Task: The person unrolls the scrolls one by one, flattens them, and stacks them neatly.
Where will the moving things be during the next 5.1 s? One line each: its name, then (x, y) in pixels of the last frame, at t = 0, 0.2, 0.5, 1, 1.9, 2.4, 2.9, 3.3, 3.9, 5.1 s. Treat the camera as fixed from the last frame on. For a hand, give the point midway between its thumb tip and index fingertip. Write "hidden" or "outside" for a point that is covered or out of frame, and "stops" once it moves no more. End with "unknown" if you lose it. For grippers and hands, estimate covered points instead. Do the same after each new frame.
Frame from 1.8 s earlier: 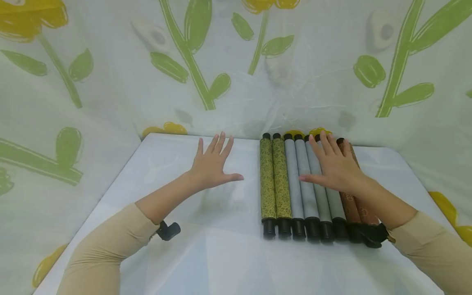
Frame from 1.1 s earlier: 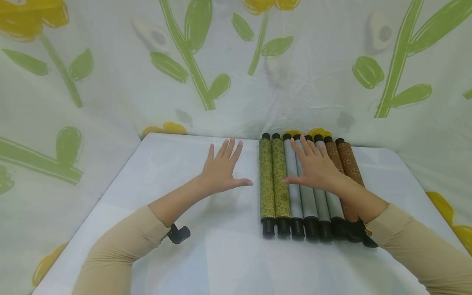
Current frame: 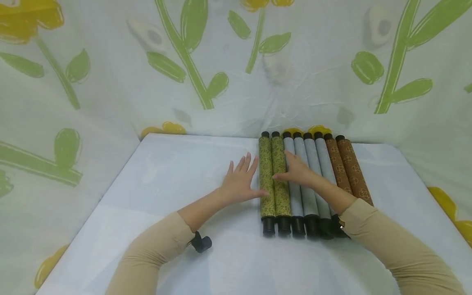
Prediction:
green patterned scroll: (274, 180) (274, 180) (273, 180) (270, 180) (263, 180) (257, 182) (245, 179) (232, 179) (221, 177) (205, 175)
left hand: (262, 175) (264, 177) (265, 175) (263, 173) (259, 173) (254, 177) (242, 173) (230, 173) (218, 171) (201, 169)
right hand: (279, 162) (277, 162) (274, 164) (267, 165) (262, 166) (255, 169) (243, 166) (231, 165) (220, 164) (202, 165)

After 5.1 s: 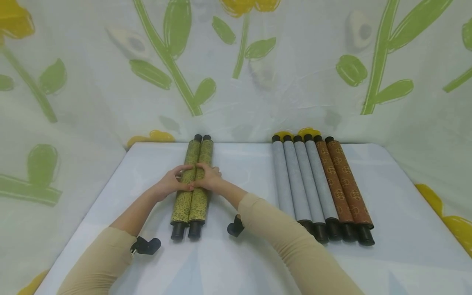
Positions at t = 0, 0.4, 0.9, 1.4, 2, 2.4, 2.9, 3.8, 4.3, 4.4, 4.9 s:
left hand: (190, 177) (189, 180) (192, 182) (190, 182) (187, 183) (187, 185) (179, 181) (175, 181) (169, 180) stops
right hand: (191, 174) (196, 173) (195, 174) (202, 174) (206, 170) (206, 174) (210, 172) (211, 174) (219, 174) stops

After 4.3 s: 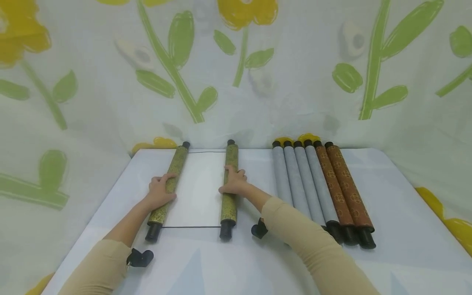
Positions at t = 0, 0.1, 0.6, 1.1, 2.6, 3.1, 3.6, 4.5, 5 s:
left hand: (172, 185) (171, 186) (171, 186) (164, 185) (153, 185) (153, 186) (147, 188) (138, 187) (136, 187)
right hand: (221, 179) (222, 178) (223, 178) (228, 177) (228, 174) (230, 175) (238, 174) (238, 175) (245, 175)

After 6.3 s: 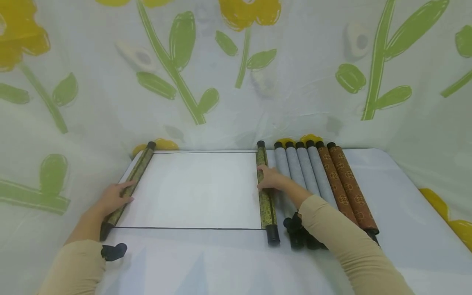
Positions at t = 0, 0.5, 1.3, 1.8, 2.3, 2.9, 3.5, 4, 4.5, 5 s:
left hand: (130, 191) (121, 192) (119, 191) (130, 178) (146, 172) (166, 174) (193, 174) (223, 172) (251, 172) (278, 177)
right hand: (256, 178) (259, 179) (264, 177) (269, 172) (273, 172) (287, 174) (290, 178) (290, 174) stops

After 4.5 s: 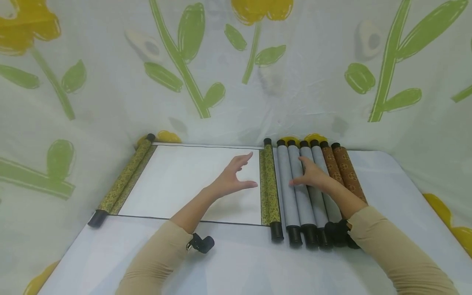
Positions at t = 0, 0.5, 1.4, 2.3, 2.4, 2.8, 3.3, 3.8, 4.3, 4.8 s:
light blue-gray scroll: (295, 189) (295, 189) (294, 189) (297, 189) (295, 189) (280, 193) (273, 195) stops
left hand: (254, 169) (281, 175) (300, 184) (305, 176) (303, 176) (282, 180) (267, 181) (263, 176) (256, 174) (256, 173)
right hand: (293, 169) (290, 171) (290, 176) (294, 172) (291, 171) (279, 171) (280, 171) (278, 173) (286, 174) (285, 175)

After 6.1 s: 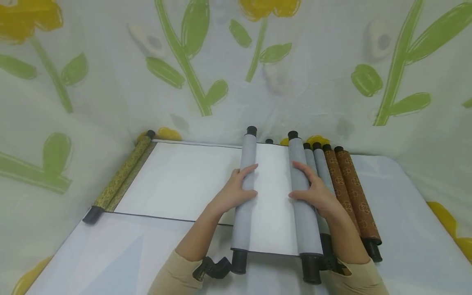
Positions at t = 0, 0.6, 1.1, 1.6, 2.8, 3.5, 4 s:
light blue-gray scroll: (273, 196) (270, 197) (269, 194) (268, 195) (268, 190) (265, 190) (263, 189)
left hand: (255, 179) (249, 181) (250, 180) (244, 181) (234, 176) (227, 175) (223, 175)
right hand: (291, 179) (293, 179) (287, 180) (292, 182) (296, 177) (301, 178) (300, 176)

